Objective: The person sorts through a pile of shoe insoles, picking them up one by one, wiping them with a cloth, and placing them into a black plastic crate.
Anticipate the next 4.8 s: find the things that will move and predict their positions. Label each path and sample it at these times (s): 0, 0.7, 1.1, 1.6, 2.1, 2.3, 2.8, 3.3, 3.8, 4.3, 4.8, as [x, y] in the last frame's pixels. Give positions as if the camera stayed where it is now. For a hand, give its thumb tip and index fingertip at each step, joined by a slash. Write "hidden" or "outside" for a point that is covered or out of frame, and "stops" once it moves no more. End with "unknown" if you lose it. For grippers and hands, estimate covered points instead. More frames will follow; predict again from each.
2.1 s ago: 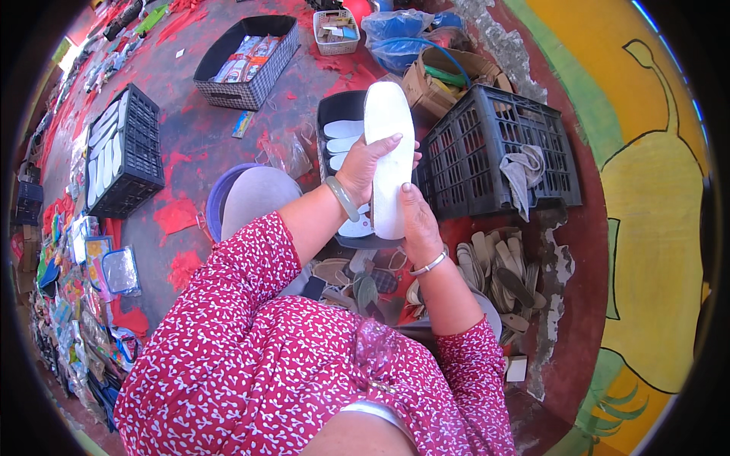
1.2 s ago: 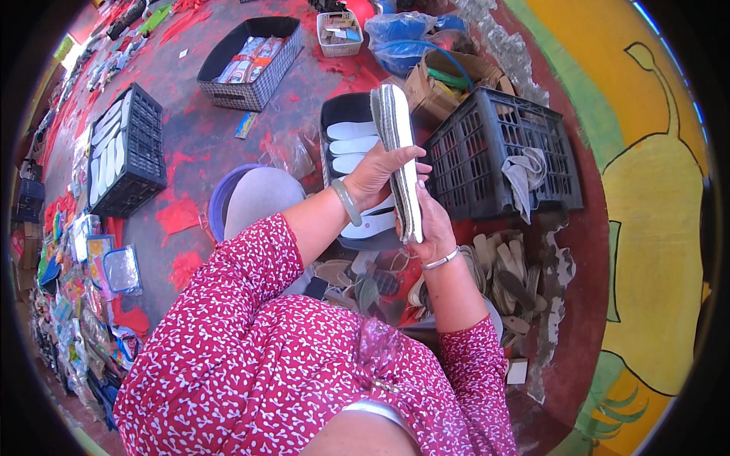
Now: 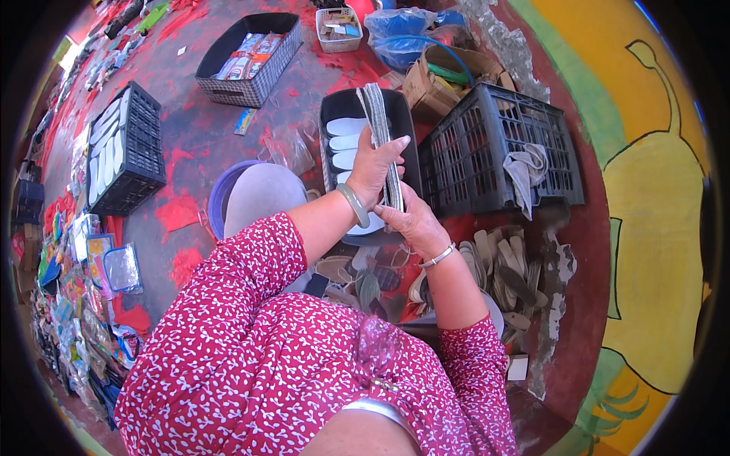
stack of white insoles: [382, 148] [398, 152] [392, 157] [379, 138] [389, 129] [390, 135] [397, 140] [406, 144] [415, 151] [413, 168] [433, 242]
left hand: [404, 142]/[389, 131] [403, 130]/[388, 117] [384, 118]/[398, 114] [359, 98]/[373, 91] [401, 134]/[408, 111] [399, 137]/[412, 120] [408, 140]/[418, 126] [419, 157]/[427, 141] [422, 166]/[436, 147] [415, 149]/[416, 131] [157, 127]/outside
right hand: [380, 208]/[379, 191] [404, 190]/[408, 170] [413, 197]/[402, 183] [418, 193]/[414, 177] [418, 184]/[407, 178] [412, 189]/[399, 183] [404, 195]/[393, 185] [408, 191]/[394, 179] [410, 196]/[397, 186] [421, 183]/[415, 170] [446, 239]/[435, 230]

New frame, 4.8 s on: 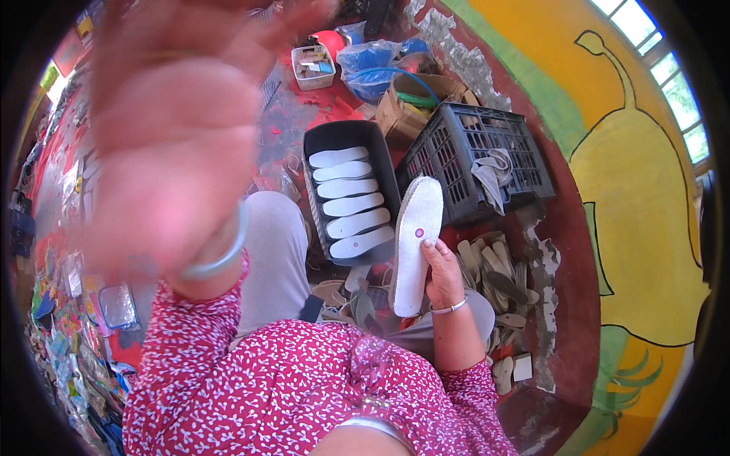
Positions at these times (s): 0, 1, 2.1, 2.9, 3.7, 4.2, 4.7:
stack of white insoles: [415, 245] [405, 243] [402, 244] [400, 245] [402, 242] [410, 230] [411, 231]
left hand: [265, 108]/[320, 9] [410, 395]/[496, 369] [416, 423]/[497, 404] [416, 434]/[495, 409] [417, 424]/[489, 394] [429, 411]/[499, 376] [365, 202]/[375, 196]
right hand: [427, 240]/[415, 235] [418, 238]/[409, 232] [410, 239]/[401, 233] [410, 237]/[401, 234] [413, 238]/[403, 233] [420, 233]/[413, 223] [420, 228]/[413, 220]

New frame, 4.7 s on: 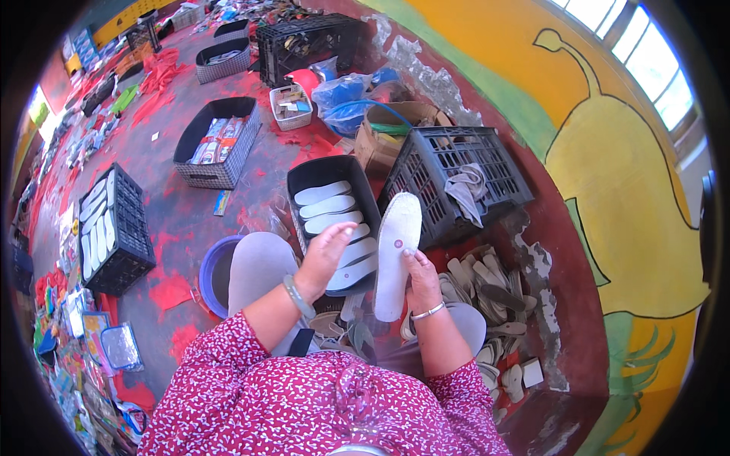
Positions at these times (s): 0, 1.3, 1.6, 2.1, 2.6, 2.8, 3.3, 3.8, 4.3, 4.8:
stack of white insoles: [396, 255] [381, 205] [380, 209] [345, 190] [345, 176] [347, 174] [360, 196] [356, 206] [351, 237] [347, 261]
left hand: [348, 231]/[358, 225] [383, 194]/[387, 188] [381, 195]/[385, 191] [337, 169]/[345, 170] [351, 176]/[356, 170] [337, 158]/[342, 149] [356, 184]/[354, 174] [353, 197]/[351, 187] [247, 149]/[249, 137] [269, 152]/[278, 144]
right hand: [404, 251]/[397, 245] [412, 189]/[400, 180] [401, 195]/[393, 186] [359, 228]/[360, 224] [367, 216]/[358, 218] [378, 216]/[369, 214] [356, 232]/[382, 189] [354, 235]/[376, 196] [358, 242]/[351, 225] [346, 274]/[340, 256]

